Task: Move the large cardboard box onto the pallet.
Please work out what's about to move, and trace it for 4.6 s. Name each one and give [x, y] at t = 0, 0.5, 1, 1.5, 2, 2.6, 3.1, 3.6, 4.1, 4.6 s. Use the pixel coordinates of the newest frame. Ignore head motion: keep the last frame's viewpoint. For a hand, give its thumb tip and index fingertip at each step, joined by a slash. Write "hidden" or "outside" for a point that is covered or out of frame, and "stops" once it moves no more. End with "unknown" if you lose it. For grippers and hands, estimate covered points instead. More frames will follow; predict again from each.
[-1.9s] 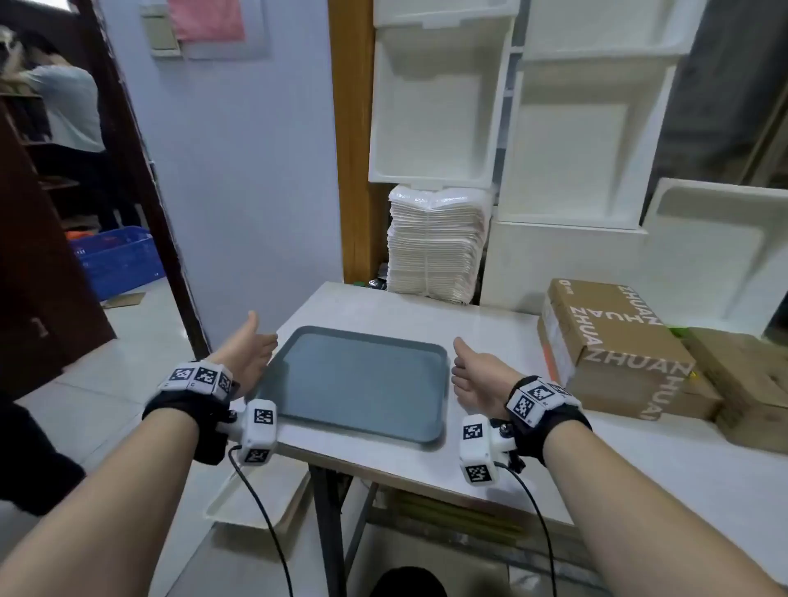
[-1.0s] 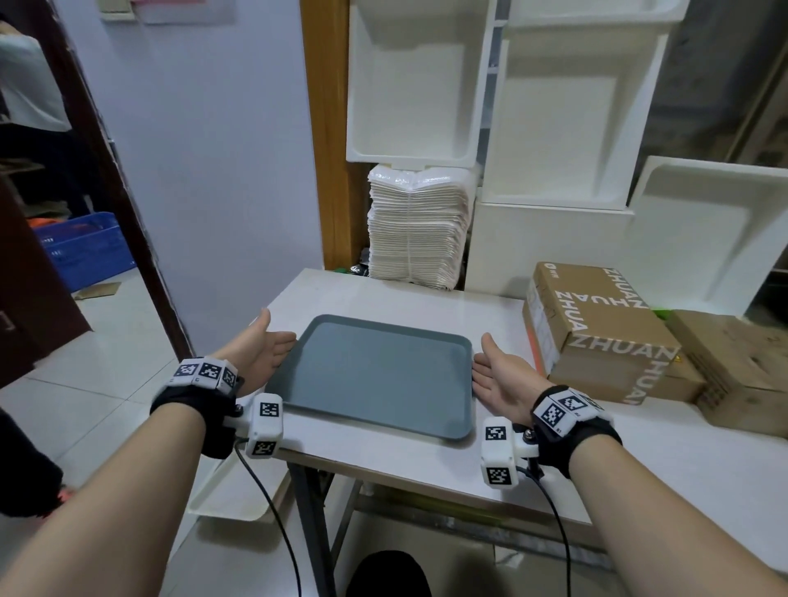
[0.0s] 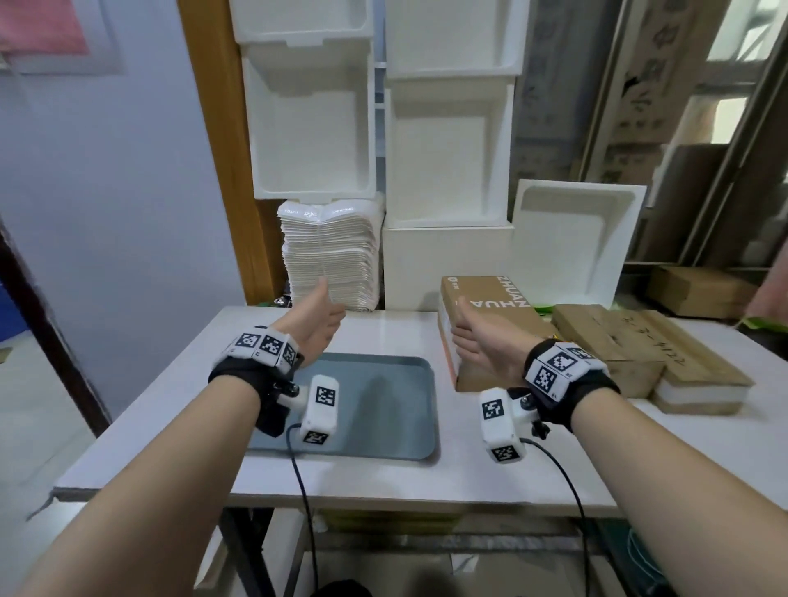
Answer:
large ZHUAN cardboard box: [490, 318] [490, 318] [500, 328] [438, 320] [351, 359] [346, 354] [350, 350] [341, 337] [332, 339] [336, 359]
left hand: [325, 279]/[340, 310] [429, 282]/[433, 313] [462, 284]/[493, 308] [388, 272]/[426, 302] [292, 315]/[345, 340] [298, 262]/[303, 296] [306, 264]/[329, 297] [248, 269]/[283, 296] [213, 288]/[258, 317] [221, 312]/[262, 343]
right hand: [458, 294]/[457, 320] [551, 274]/[552, 301] [549, 300]/[531, 322] [490, 288]/[470, 312] [397, 319]/[385, 348] [364, 393]/[375, 343] [375, 392]/[381, 341] [390, 354]/[389, 341] [403, 338]/[403, 315] [411, 334]/[397, 351]

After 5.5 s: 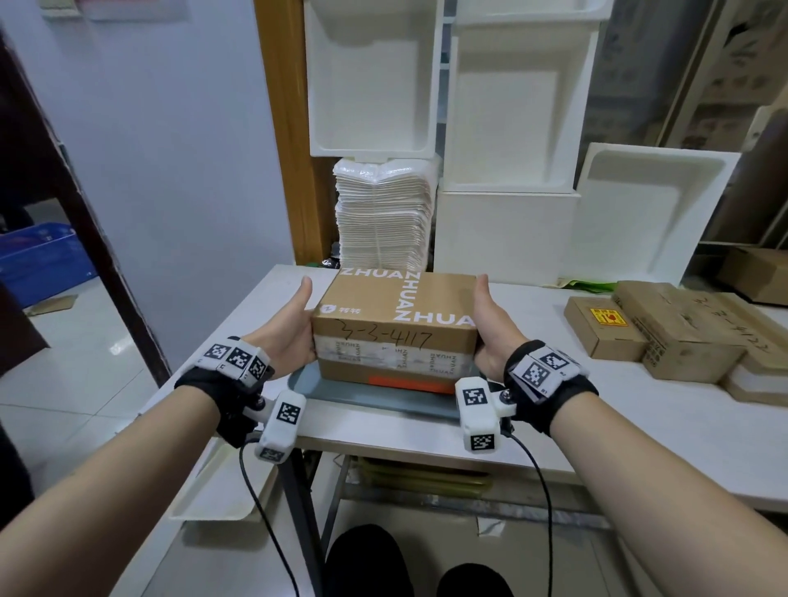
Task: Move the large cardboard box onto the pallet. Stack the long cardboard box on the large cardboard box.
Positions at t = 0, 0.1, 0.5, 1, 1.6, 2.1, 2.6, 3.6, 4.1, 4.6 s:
grey-blue plastic tray: [388, 396] [388, 396] [388, 396] [417, 388] [512, 383] stops
large ZHUAN cardboard box: [396, 330] [397, 332] [398, 333] [425, 326] [464, 316] [473, 319] stops
left hand: [311, 278]/[359, 309] [313, 280]/[362, 312] [277, 287]/[301, 325] [317, 287]/[333, 328] [367, 257]/[376, 295] [394, 257]/[435, 292] [373, 187]/[387, 233] [666, 211]/[654, 258] [773, 284]/[754, 333] [766, 304]/[747, 347]
right hand: [480, 273]/[440, 305] [480, 279]/[443, 309] [511, 304]/[486, 335] [530, 312]/[495, 340] [571, 291]/[533, 314] [561, 282]/[515, 300] [614, 265]/[587, 296] outside/[778, 308] outside outside

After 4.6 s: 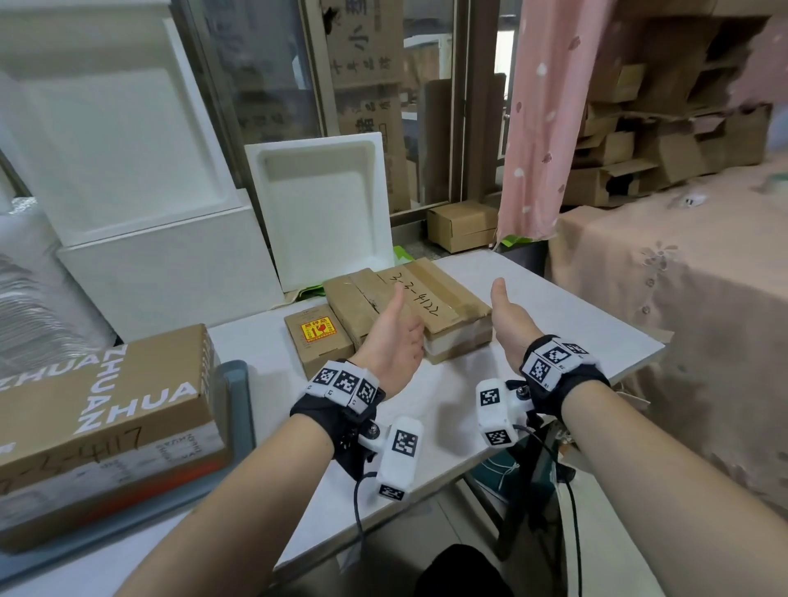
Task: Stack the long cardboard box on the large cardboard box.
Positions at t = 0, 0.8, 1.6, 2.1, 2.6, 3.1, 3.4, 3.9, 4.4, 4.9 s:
long cardboard box marked 3-3-4122: [440, 306] [441, 291] [177, 288] [36, 373] [73, 367] [99, 357] [129, 342] [113, 338] [99, 350] [85, 355]
left hand: [401, 284]/[421, 317] [404, 277]/[433, 290] [5, 300]/[153, 313] outside outside outside outside outside outside outside
right hand: [499, 278]/[493, 308] [493, 272]/[483, 300] [221, 243]/[260, 291] [62, 325]/[143, 361] [30, 378]/[134, 357] [93, 407]/[147, 340] [109, 379]/[178, 325] [167, 339]/[158, 321] [160, 320]/[206, 337] [77, 273]/[146, 306]

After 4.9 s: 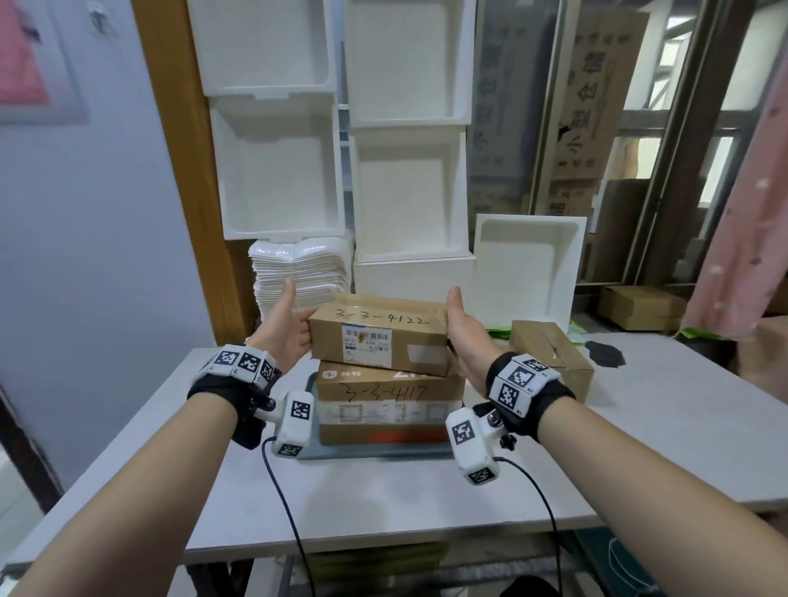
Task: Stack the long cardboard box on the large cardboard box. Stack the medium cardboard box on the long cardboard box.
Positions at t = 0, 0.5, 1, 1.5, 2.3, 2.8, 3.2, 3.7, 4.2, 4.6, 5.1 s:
long cardboard box marked 3-3-4122: [379, 332] [381, 335] [386, 334] [386, 334] [394, 347] stops
medium cardboard box with black print: [550, 352] [550, 352] [550, 352] [550, 352] [550, 352] [550, 352] [553, 359] [565, 295] [471, 261] [411, 288] [409, 293]
left hand: [291, 278]/[324, 313] [288, 294]/[328, 319] [310, 301]/[348, 321] [302, 299]/[333, 324] [478, 218]/[480, 252] [555, 301]/[535, 323] [554, 319]/[549, 343] [566, 250]/[572, 277] [451, 212]/[488, 250] [387, 239]/[401, 272] [344, 228]/[342, 266]
right hand: [450, 280]/[438, 309] [445, 283]/[442, 302] [452, 296]/[451, 310] [457, 291]/[445, 315] [588, 278]/[572, 309] [609, 325]/[590, 349] [599, 338]/[568, 362] [624, 270]/[581, 299] [521, 229]/[489, 266] [459, 247]/[435, 294] [424, 300]/[433, 288]

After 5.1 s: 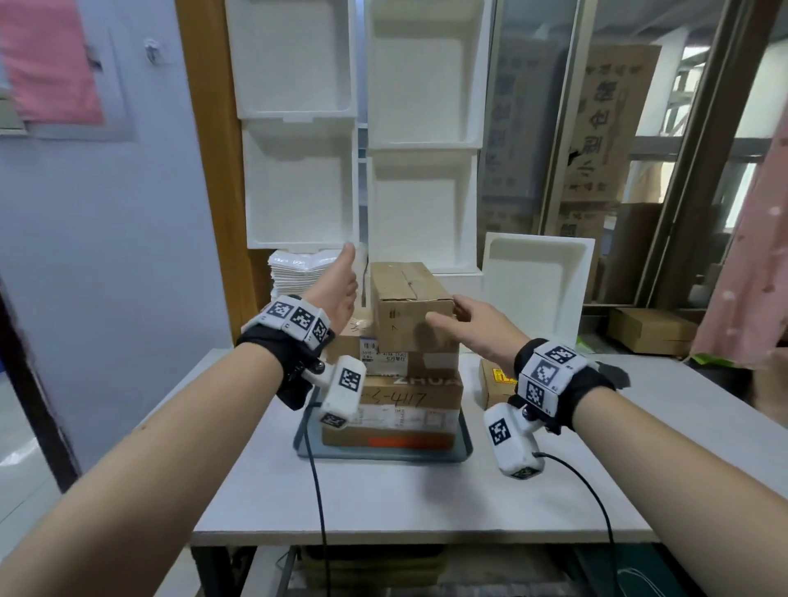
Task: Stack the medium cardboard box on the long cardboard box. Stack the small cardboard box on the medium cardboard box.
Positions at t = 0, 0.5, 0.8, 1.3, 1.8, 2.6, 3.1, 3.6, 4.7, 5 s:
medium cardboard box with black print: [411, 304] [414, 304] [412, 300] [395, 298] [396, 295] [395, 297] [393, 296] [401, 299] stops
left hand: [354, 241]/[352, 277] [368, 238]/[367, 277] [350, 248]/[360, 275] [321, 262]/[330, 292] [329, 258]/[345, 287] [329, 269]/[345, 290] [331, 248]/[334, 271] [382, 208]/[374, 226] [506, 345]/[498, 366] [505, 357]/[501, 379]
right hand: [422, 310]/[435, 300] [444, 327]/[441, 313] [451, 319]/[446, 311] [450, 310]/[457, 303] [448, 283]/[435, 300] [438, 286]/[438, 301] [444, 279]/[451, 294] [494, 272]/[496, 284] [548, 357]/[544, 371] [531, 363]/[519, 380]

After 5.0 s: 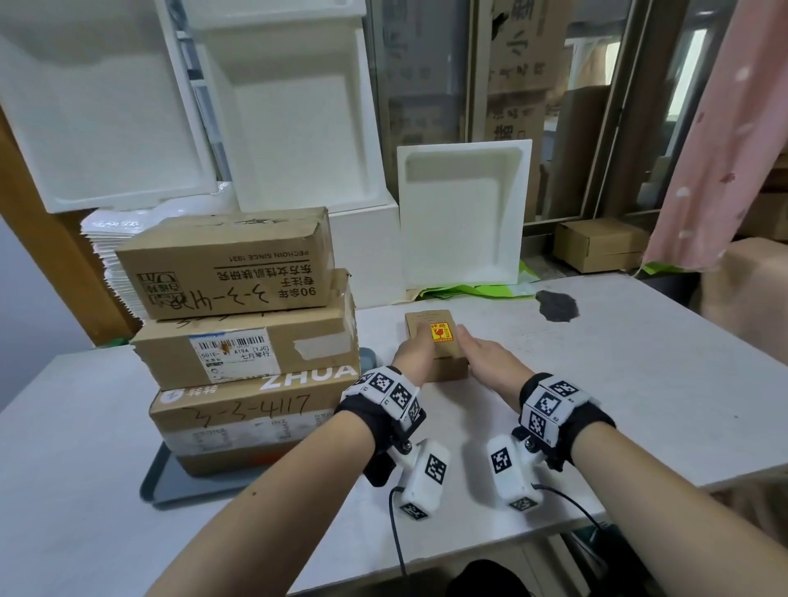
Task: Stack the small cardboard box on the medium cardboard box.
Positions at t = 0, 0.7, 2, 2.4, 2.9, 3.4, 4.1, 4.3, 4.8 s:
small cardboard box with yellow sticker: [438, 343] [463, 285] [247, 206] [256, 205] [269, 207] [256, 204] [235, 202] [245, 198] [246, 202]
left hand: [424, 316]/[426, 340] [441, 241]/[437, 270] [73, 99]/[202, 173] [109, 84]/[156, 142] [164, 107]/[192, 169] [119, 117]/[172, 179] [61, 126]/[145, 192] [61, 121]/[152, 190] [88, 131]/[158, 189]
right hand: [456, 319]/[448, 338] [494, 257]/[484, 263] [214, 197]/[254, 179] [208, 217]/[276, 174] [245, 217]/[278, 194] [279, 203]/[291, 182] [230, 159]/[250, 193] [233, 143]/[275, 162] [244, 161]/[273, 190]

